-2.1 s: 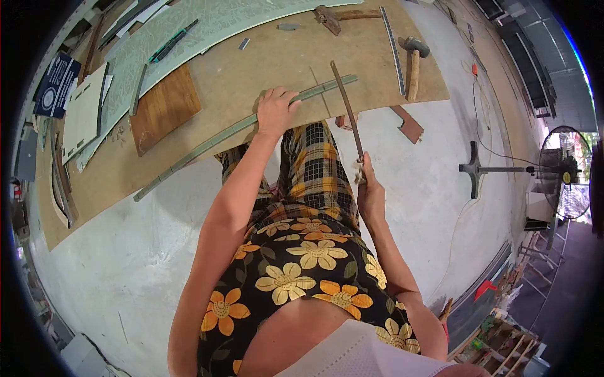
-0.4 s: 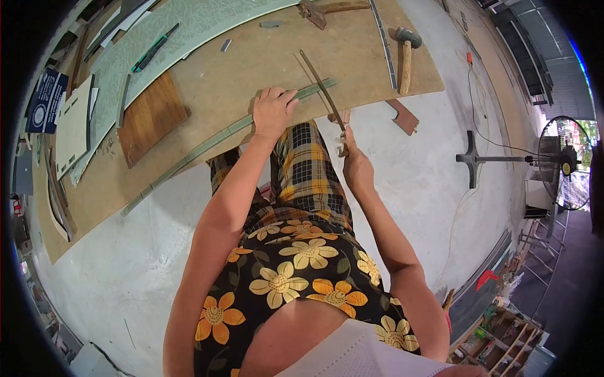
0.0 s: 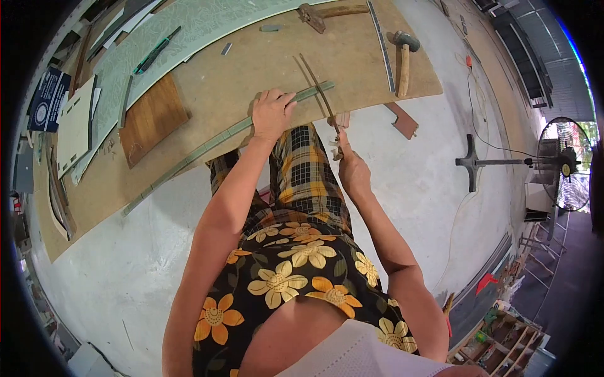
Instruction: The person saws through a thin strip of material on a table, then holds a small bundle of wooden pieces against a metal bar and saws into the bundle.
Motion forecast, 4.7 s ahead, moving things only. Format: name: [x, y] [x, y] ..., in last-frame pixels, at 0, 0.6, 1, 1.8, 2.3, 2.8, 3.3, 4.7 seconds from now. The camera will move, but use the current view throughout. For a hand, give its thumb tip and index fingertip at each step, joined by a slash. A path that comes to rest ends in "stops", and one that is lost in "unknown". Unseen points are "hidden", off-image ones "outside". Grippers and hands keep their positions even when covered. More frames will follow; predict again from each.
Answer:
rusty metal hacksaw: [329, 108] [317, 86] [308, 72] [325, 102] [324, 98] [322, 94] [321, 92] [317, 88]
right hand: [346, 159]/[344, 130] [335, 129]/[333, 101] [329, 111]/[324, 83] [344, 153]/[341, 123] [342, 148]/[339, 119] [339, 145]/[337, 116] [339, 145]/[337, 114] [330, 119]/[328, 92]

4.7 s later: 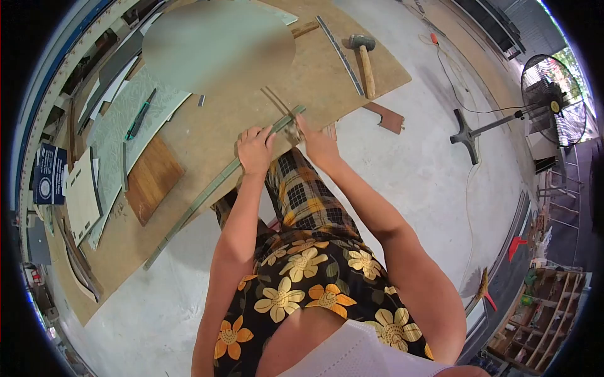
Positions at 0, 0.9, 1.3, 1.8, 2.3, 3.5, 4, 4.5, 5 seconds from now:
long thin green and grey strip: [220, 178] [215, 182] [213, 188] [216, 185] [217, 183] [223, 175] stops
rusty metal hacksaw: [290, 114] [280, 104] [334, 163] [318, 121] [279, 130] [261, 139] [259, 140] [249, 131] [249, 130]
left hand: [273, 135]/[270, 127] [269, 135]/[265, 126] [271, 137]/[268, 127] [273, 142]/[268, 128] [222, 188]/[214, 178] [236, 171]/[231, 162] [252, 157]/[244, 147] [255, 152]/[252, 146] [255, 152]/[251, 146]
right hand: [309, 139]/[301, 115] [304, 133]/[296, 111] [350, 199]/[347, 174] [345, 174]/[341, 145] [314, 175]/[305, 145] [294, 176]/[283, 150] [293, 177]/[281, 151] [284, 166]/[270, 140] [284, 166]/[270, 139]

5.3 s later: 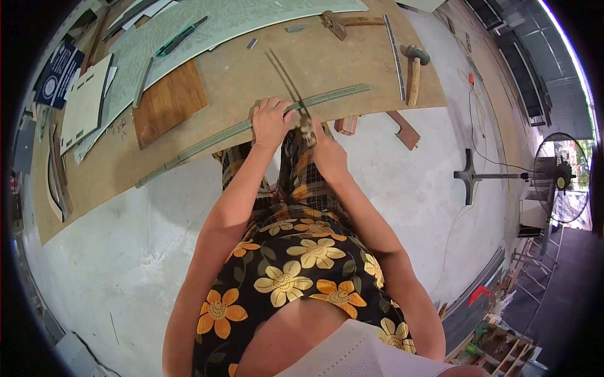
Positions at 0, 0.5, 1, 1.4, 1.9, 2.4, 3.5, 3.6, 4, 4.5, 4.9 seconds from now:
long thin green and grey strip: [251, 123] [251, 123] [253, 123] [252, 122] [252, 123] [252, 123] [251, 122] [255, 120] [274, 109] [277, 114] [278, 114]
rusty metal hacksaw: [298, 97] [301, 100] [302, 103] [306, 111] [305, 108] [308, 115] [297, 117] [301, 116] [310, 112] [304, 114] [299, 107]
left hand: [292, 112]/[290, 105] [291, 112]/[290, 105] [292, 113]/[289, 105] [291, 112]/[289, 105] [292, 111]/[289, 104] [292, 112]/[289, 104] [230, 137]/[225, 129] [237, 134]/[233, 126] [272, 118]/[267, 109] [258, 130]/[254, 119] [274, 123]/[270, 111]
right hand: [320, 145]/[317, 116] [322, 149]/[319, 120] [323, 150]/[319, 120] [327, 163]/[322, 135] [324, 160]/[322, 131] [330, 173]/[327, 143] [323, 174]/[321, 140] [326, 174]/[325, 141] [327, 171]/[332, 138] [327, 170]/[325, 139] [322, 159]/[319, 127]

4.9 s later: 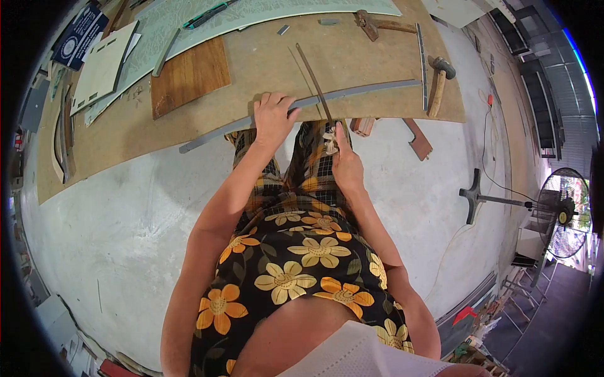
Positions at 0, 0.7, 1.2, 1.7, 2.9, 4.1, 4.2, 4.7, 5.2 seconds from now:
rusty metal hacksaw: [323, 100] [320, 97] [315, 87] [314, 84] [321, 99] [315, 87] [313, 83] [317, 90] [317, 91]
left hand: [296, 111]/[293, 99] [310, 108]/[308, 98] stops
right hand: [338, 155]/[340, 123] [334, 151]/[336, 120] [333, 143]/[334, 112] [332, 137]/[333, 106] [338, 155]/[339, 124] [333, 137]/[334, 107] [333, 133]/[333, 103] [335, 140]/[334, 110] [335, 144]/[335, 113]

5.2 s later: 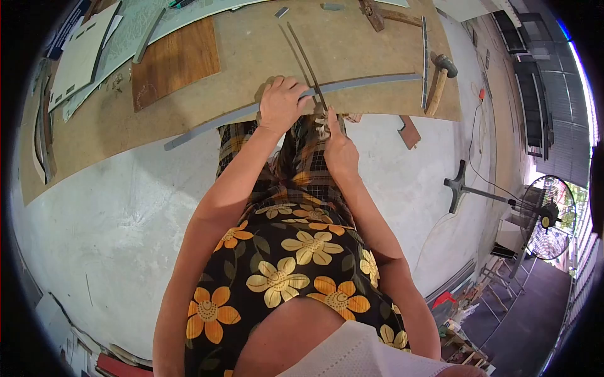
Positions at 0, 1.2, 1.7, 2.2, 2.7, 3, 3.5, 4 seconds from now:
rusty metal hacksaw: [316, 83] [318, 87] [315, 81] [310, 72] [310, 70] [319, 89] [317, 85] [310, 72]
right hand: [331, 141]/[334, 108] [335, 144]/[338, 112] [334, 139]/[335, 108] [333, 127]/[332, 96] [332, 129]/[331, 97] [337, 149]/[339, 117] [336, 141]/[337, 110] [332, 128]/[333, 99]

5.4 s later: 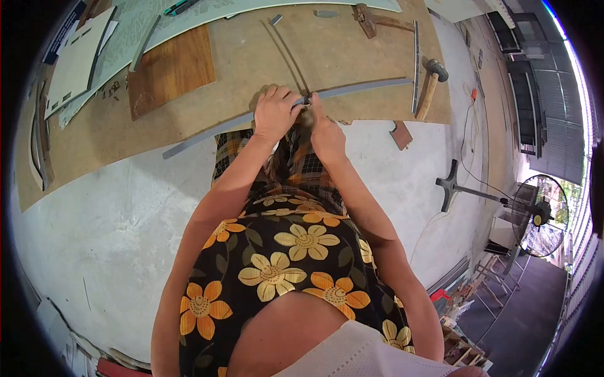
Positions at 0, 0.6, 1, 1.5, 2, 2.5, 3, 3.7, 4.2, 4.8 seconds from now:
rusty metal hacksaw: [301, 75] [308, 91] [303, 83] [305, 86] [310, 97] [322, 101] [314, 103] [308, 91] [304, 84] [310, 95]
right hand: [319, 125]/[320, 94] [327, 149]/[325, 117] [324, 134]/[321, 105] [325, 142]/[324, 112] [327, 151]/[327, 121] [337, 160]/[342, 129] [333, 160]/[335, 132] [325, 145]/[325, 113] [324, 136]/[323, 105] [329, 150]/[328, 121]

